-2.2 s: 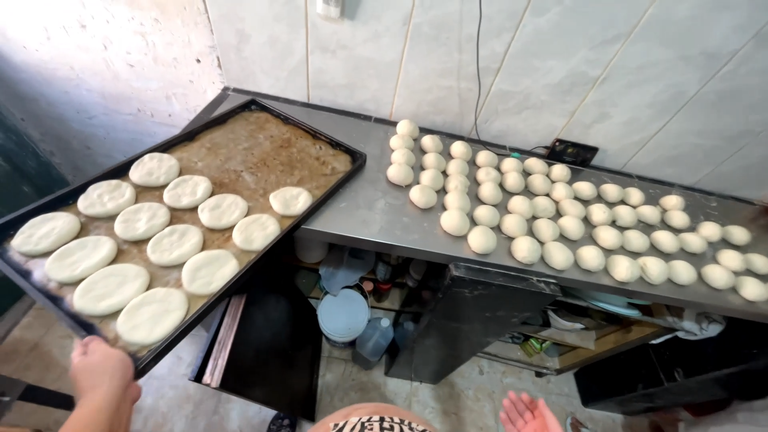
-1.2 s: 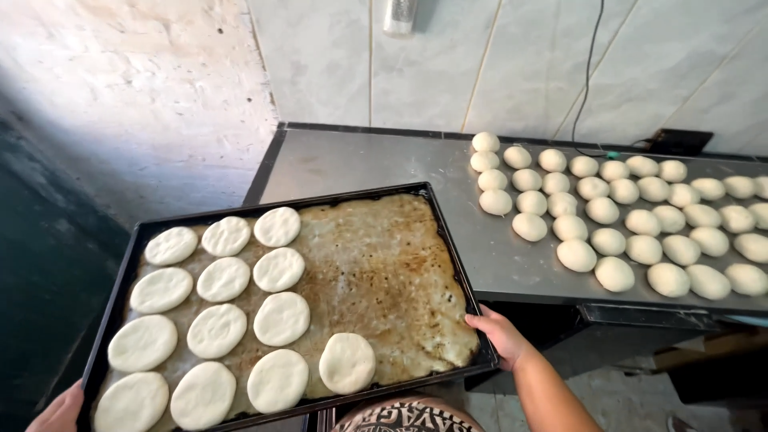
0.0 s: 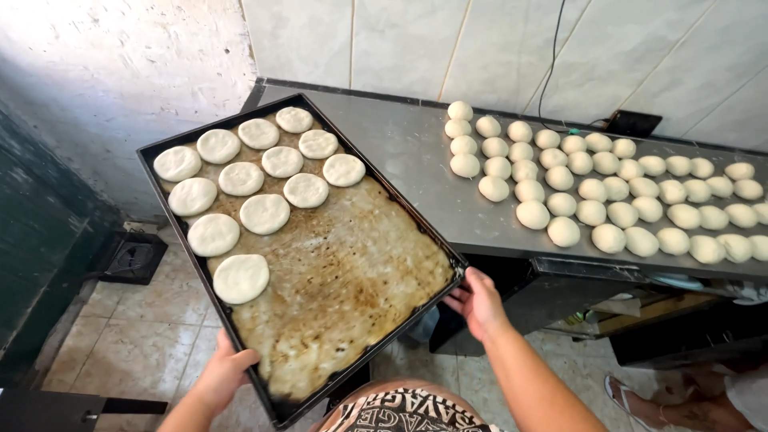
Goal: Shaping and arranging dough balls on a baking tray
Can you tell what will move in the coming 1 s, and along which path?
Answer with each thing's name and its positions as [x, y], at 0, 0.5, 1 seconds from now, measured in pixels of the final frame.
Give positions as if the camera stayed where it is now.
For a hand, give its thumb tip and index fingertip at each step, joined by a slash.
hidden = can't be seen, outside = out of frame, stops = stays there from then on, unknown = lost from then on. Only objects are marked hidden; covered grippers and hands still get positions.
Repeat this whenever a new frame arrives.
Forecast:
black rectangular baking tray: [300, 240] [314, 242] [333, 205]
left hand: [258, 355]/[246, 326] [229, 353]/[230, 314] [145, 316]/[207, 278]
right hand: [467, 270]/[465, 270] [470, 315]/[465, 303] [433, 329]/[428, 322]

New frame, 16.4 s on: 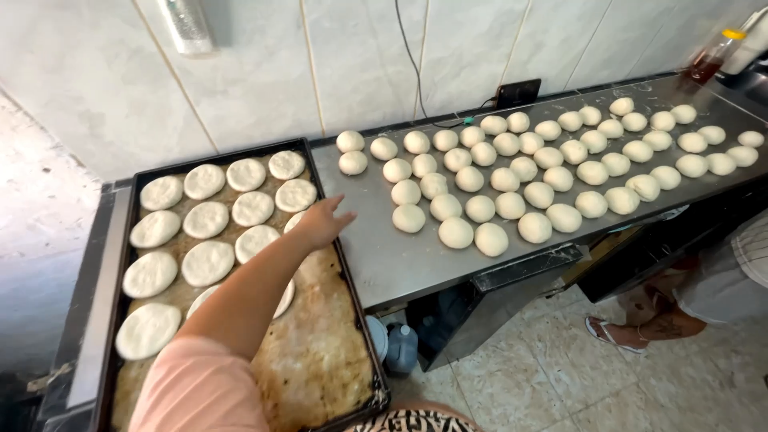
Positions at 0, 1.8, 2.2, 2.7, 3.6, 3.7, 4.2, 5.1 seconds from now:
pale round piece of dough: [353, 162] [353, 162] [319, 265] [328, 267] [327, 267] [325, 266] [322, 268] [320, 278]
left hand: [353, 214]/[337, 196] [289, 270]/[277, 243] [115, 304]/[101, 302] [131, 308]/[123, 294] [127, 315]/[118, 301] stops

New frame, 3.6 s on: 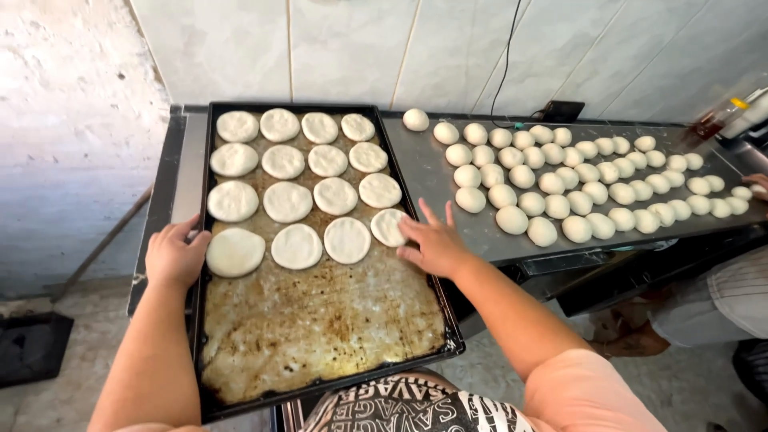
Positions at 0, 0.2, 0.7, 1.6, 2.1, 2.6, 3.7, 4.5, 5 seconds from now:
right hand: [389, 250]/[398, 225] [393, 266]/[402, 233] [383, 275]/[383, 238] [390, 284]/[398, 241] [379, 250]/[398, 221] [362, 252]/[375, 222] [409, 242]/[411, 215] [417, 114]/[424, 108] [411, 135]/[422, 123]

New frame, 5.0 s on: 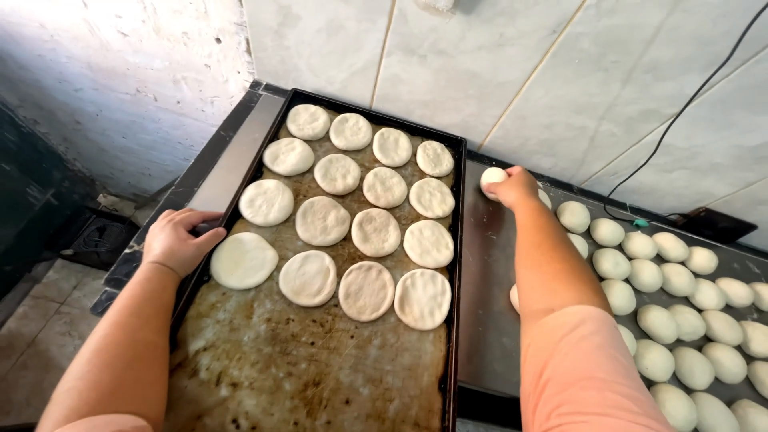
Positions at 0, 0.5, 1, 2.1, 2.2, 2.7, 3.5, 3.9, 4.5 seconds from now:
pale round piece of dough: [494, 182] [317, 284] [184, 337] [142, 350] [146, 342] [156, 333] [142, 350] [167, 338] [154, 332]
left hand: [223, 230]/[220, 215] [228, 227]/[227, 215] [211, 229]/[216, 217] stops
right hand: [485, 186]/[504, 176] [327, 298]/[335, 257] [190, 342]/[206, 310] [148, 400]/[175, 330] [142, 388]/[174, 320] [148, 376]/[173, 318] [154, 398]/[173, 344] [178, 374]/[205, 320] [130, 372]/[166, 318]

